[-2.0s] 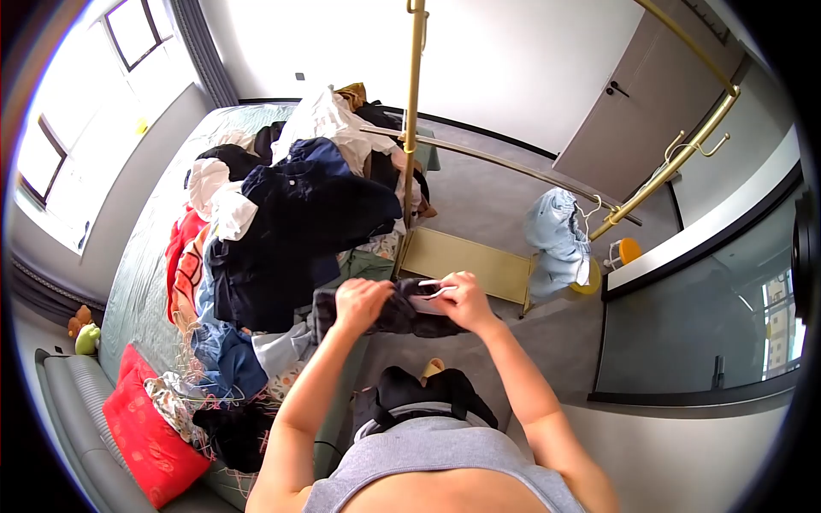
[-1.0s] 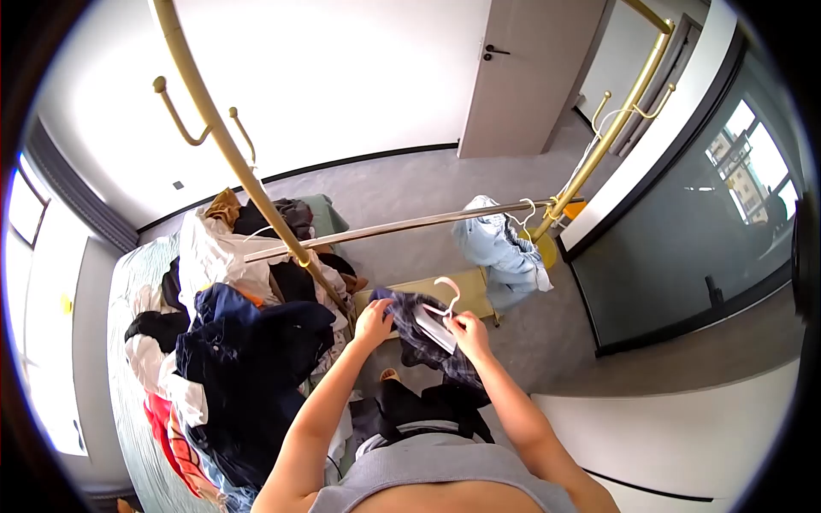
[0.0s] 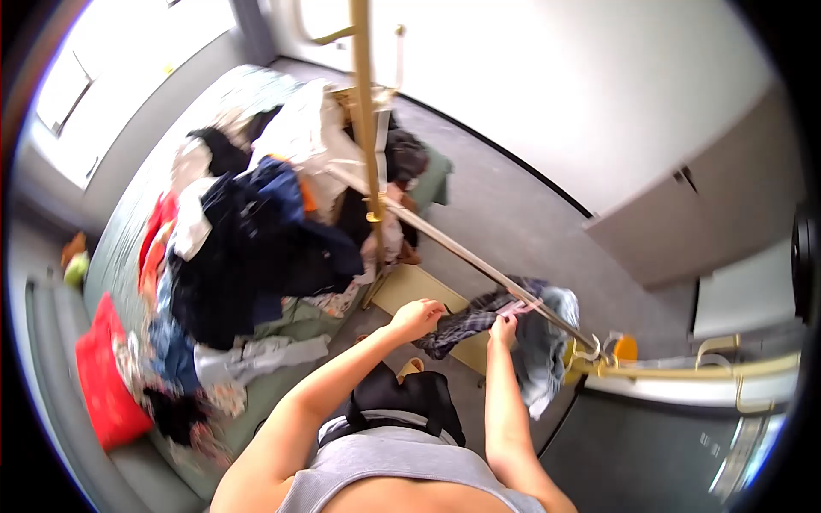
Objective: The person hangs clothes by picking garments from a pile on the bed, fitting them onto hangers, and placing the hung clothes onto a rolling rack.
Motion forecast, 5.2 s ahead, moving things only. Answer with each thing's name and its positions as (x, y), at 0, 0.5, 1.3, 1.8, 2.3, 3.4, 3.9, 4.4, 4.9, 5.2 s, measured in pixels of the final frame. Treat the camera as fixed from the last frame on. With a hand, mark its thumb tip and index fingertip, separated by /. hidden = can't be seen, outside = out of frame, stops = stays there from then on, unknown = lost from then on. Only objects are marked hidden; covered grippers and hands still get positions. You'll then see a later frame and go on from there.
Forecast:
navy shorts: (298, 260) (298, 260) (281, 273) (300, 352) (258, 386) (217, 415) (220, 398) (216, 381) (231, 351) (278, 350)
light blue hanger: hidden hidden hidden hidden hidden (152, 377) (121, 362) (161, 409) (221, 434) (258, 443)
left hand: (438, 316)/(440, 310) (295, 297)/(292, 291) (275, 315)/(279, 309) (247, 356)/(255, 335) (211, 413)/(210, 392) (154, 440)/(153, 436) (143, 418)/(141, 413) (132, 364)/(138, 364) (208, 416)/(198, 398) (226, 422)/(217, 414)
right hand: (500, 316)/(504, 314) (359, 310)/(360, 295) (278, 285)/(293, 269) (226, 355)/(222, 356) (168, 408)/(169, 412) (155, 376)/(158, 371) (143, 380)/(137, 368) (174, 411)/(175, 409) (217, 411)/(218, 410) (270, 424)/(273, 427)

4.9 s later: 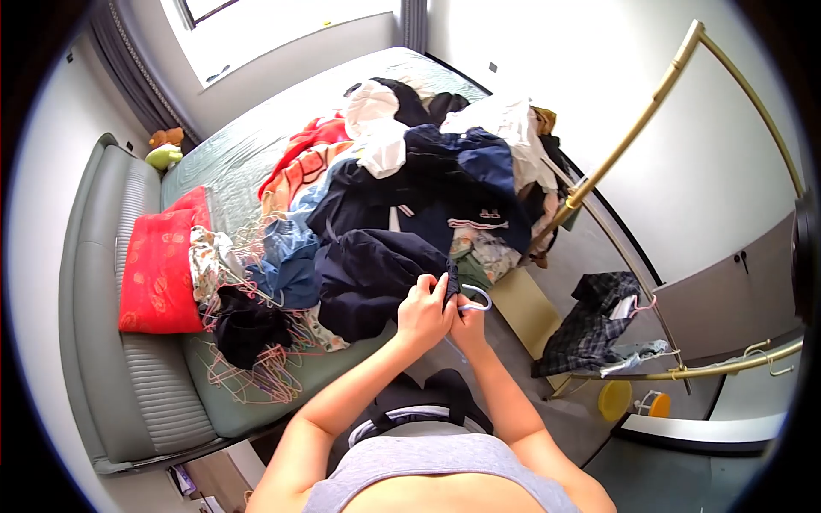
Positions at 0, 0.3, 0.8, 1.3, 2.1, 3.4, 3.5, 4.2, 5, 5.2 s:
navy shorts: (375, 280) (432, 288) (467, 297) (470, 303) (490, 323) (550, 338) stops
light blue hanger: (459, 321) (540, 318) (610, 303) (579, 286) (558, 308) (644, 310) stops
gold rolling clothes rack: (635, 276) (635, 276) (635, 276) (635, 276) (635, 276) (626, 283) (624, 285) (602, 313) (585, 337) (584, 338)
left hand: (453, 297)/(447, 275) (494, 300)/(496, 286) (558, 285)/(558, 276) (526, 257)/(530, 249) (521, 268)/(526, 262) (617, 253)/(620, 241) (617, 259)/(616, 245) (594, 278)/(592, 263) (577, 312)/(572, 294) (570, 303)/(566, 286)
right hand: (449, 300)/(446, 301) (546, 305)/(541, 311) (530, 326)/(549, 313) (521, 344)/(530, 346) (573, 382)/(579, 374) (637, 324)/(643, 322) (652, 311)/(664, 306) (621, 334)/(631, 333) (605, 368)/(618, 362) (604, 366)/(621, 367)

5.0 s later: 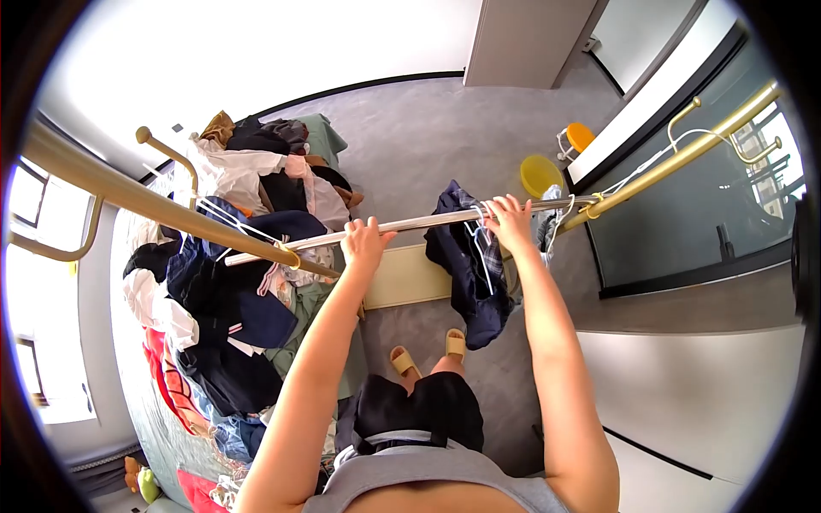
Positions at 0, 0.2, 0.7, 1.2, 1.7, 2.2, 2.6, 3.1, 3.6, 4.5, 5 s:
dark plaid shorts: (489, 256) (489, 256) (465, 214) hidden hidden hidden hidden hidden hidden hidden hidden
pale pink hanger: (488, 226) (488, 226) (484, 224) (567, 222) hidden hidden hidden hidden hidden hidden hidden
navy shorts: (464, 269) (464, 269) (461, 241) (523, 243) (543, 242) (502, 245) stops
light blue hanger: (480, 241) (480, 241) (474, 226) (557, 230) (572, 223) (561, 239) (561, 239) hidden hidden hidden hidden
gold rolling clothes rack: (439, 219) (439, 219) (464, 215) (477, 219) (466, 219) (343, 238) stops
light gray shorts: (345, 357) (345, 357) (345, 357) (345, 357) (345, 357) (345, 357) (345, 357) (288, 409) (239, 470) outside outside
left hand: (394, 233)/(371, 229) (380, 236)/(359, 230) (456, 239)/(449, 207) (463, 239)/(460, 209) (461, 239)/(461, 207) (354, 394)/(338, 381) (313, 467)/(299, 464) (310, 490)/(304, 486) (237, 444)/(221, 446) outside outside
right hand: (484, 223)/(487, 203) (478, 228)/(493, 209) (467, 252)/(477, 242) (543, 236)/(547, 246) (551, 241)/(567, 232) (402, 323)/(397, 308) (320, 403)/(316, 396) (291, 376)/(292, 369) (242, 447)/(250, 443) (218, 463)/(232, 475) (267, 492)/(266, 491)

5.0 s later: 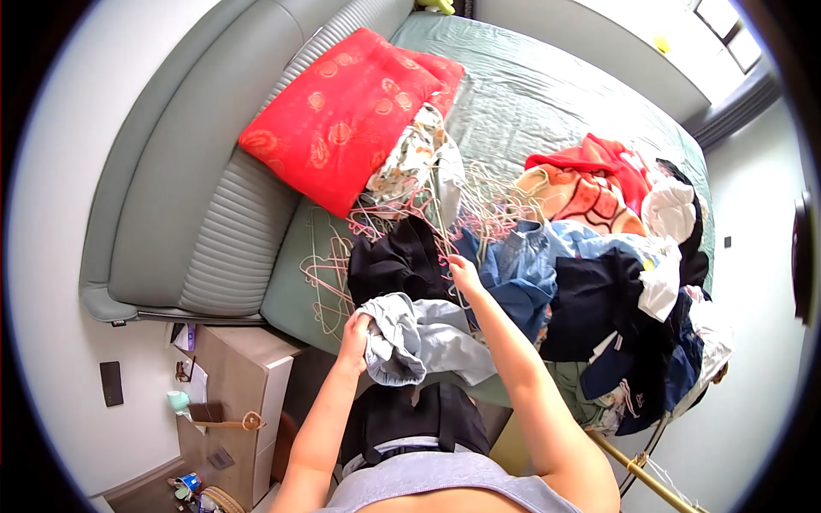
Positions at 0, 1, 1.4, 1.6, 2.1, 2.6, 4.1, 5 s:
light gray shorts: (413, 337) (445, 337) (468, 353) (483, 347) (557, 397) (582, 409) (538, 482) (540, 510)
bright pink hanger: (443, 244) (573, 265) (590, 382) (574, 441) (601, 449) (646, 450) outside outside
left hand: (368, 309)/(380, 306) (439, 311)/(434, 303) (500, 331)/(488, 325) (527, 326)/(505, 319) (605, 455)/(609, 438) (611, 447)/(613, 440) (571, 467)/(578, 466) outside
right hand: (449, 262)/(446, 256) (543, 359)/(544, 369) (594, 393)/(593, 385) (585, 445)/(578, 440) (600, 443)/(595, 443) (625, 458)/(635, 452) outside outside

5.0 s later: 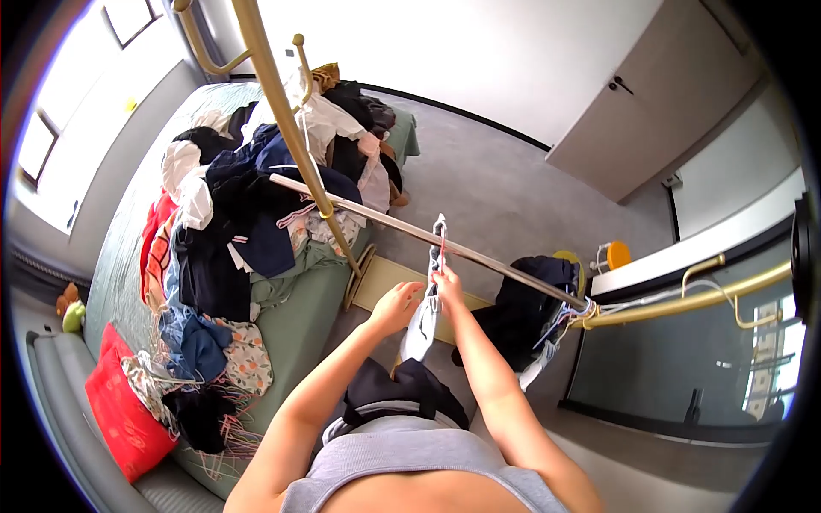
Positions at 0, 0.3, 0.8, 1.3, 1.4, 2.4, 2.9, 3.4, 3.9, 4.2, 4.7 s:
light gray shorts: (426, 308) (433, 288) (431, 264) stops
black shorts: (212, 272) (212, 272) (212, 272) (202, 267) (201, 260) (230, 315) (186, 339) (184, 370) (171, 407) (169, 410) (174, 389)
left hand: (416, 303)/(422, 287) (375, 301)/(378, 286) (231, 305)/(231, 302) (201, 270)/(200, 278) (199, 267)/(202, 278) (198, 315)/(203, 306) (180, 358)/(168, 359) (155, 417)/(147, 412) (137, 425)/(134, 413) (143, 423)/(140, 412) (157, 398)/(151, 395)
right hand: (432, 274)/(430, 267) (434, 276)/(440, 267) (300, 282)/(293, 273) (253, 292)/(251, 291) (247, 287)/(246, 287) (234, 282)/(238, 284) (173, 345)/(173, 344) (189, 307)/(198, 302) (167, 399)/(170, 400) (162, 405)/(144, 397) (150, 384)/(154, 384)

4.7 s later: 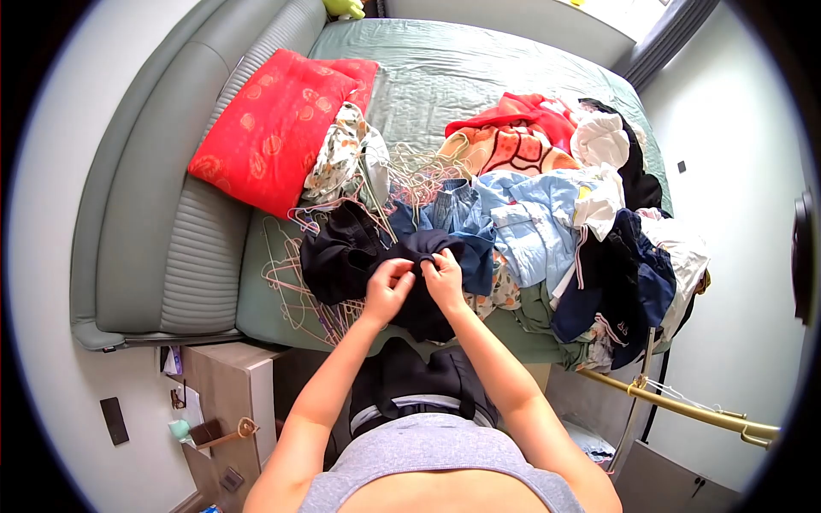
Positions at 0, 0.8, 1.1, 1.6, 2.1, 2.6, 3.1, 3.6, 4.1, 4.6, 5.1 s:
black shorts: (421, 282) (421, 269) (384, 271) (363, 259) (390, 274) (445, 327) (537, 395) (530, 445) (530, 444) (514, 448) (526, 484)
white hanger: hidden hidden hidden (415, 201) (471, 246) (495, 335) (561, 391) (580, 423) (578, 424) (528, 409) (549, 442)
left hand: (410, 278)/(404, 260) (337, 275)/(332, 267) (333, 256)/(341, 254) (325, 264)/(332, 261) (345, 251)/(352, 251) (424, 268)/(415, 262) (564, 399)/(570, 389) (559, 418)/(554, 415) (546, 411)/(546, 404) (496, 396)/(502, 389) (535, 433)/(543, 430)
right hand: (426, 261)/(428, 266) (505, 243)/(505, 239) (420, 250)/(416, 248) (415, 215)/(419, 211) (470, 258)/(468, 260) (517, 351)/(516, 348) (562, 379)/(556, 389) (578, 412)/(574, 415) (512, 421)/(521, 417) (537, 452)/(547, 451) (524, 492)/(531, 493)

